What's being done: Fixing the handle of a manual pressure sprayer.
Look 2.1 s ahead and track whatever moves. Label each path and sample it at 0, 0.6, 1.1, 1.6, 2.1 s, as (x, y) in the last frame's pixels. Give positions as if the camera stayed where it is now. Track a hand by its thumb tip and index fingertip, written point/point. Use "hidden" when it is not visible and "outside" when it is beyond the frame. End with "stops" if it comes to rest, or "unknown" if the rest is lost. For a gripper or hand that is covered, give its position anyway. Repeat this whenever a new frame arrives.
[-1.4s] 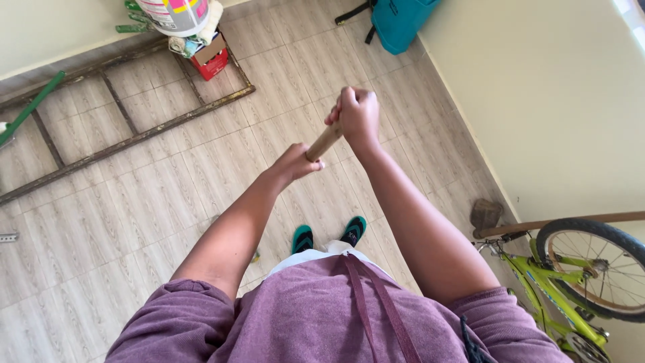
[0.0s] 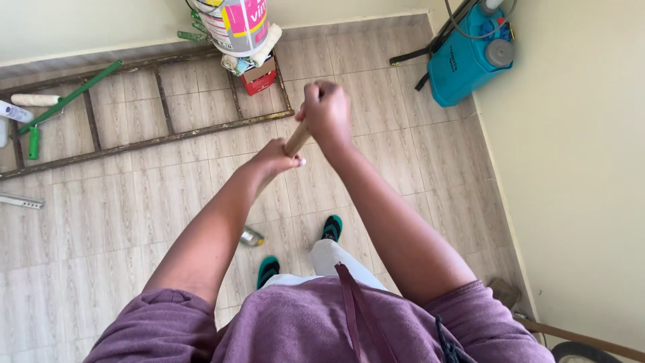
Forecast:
long wooden pole with metal head: (294, 144) (370, 121) (359, 144) (332, 164) (389, 138)
left hand: (304, 165)/(300, 160) (382, 138)/(370, 139) (379, 152)/(379, 150) (338, 181)/(325, 182) (395, 156)/(375, 155)
right hand: (310, 85)/(305, 102) (413, 43)/(402, 72) (383, 102)/(368, 119) (368, 114)/(356, 132) (457, 65)/(442, 89)

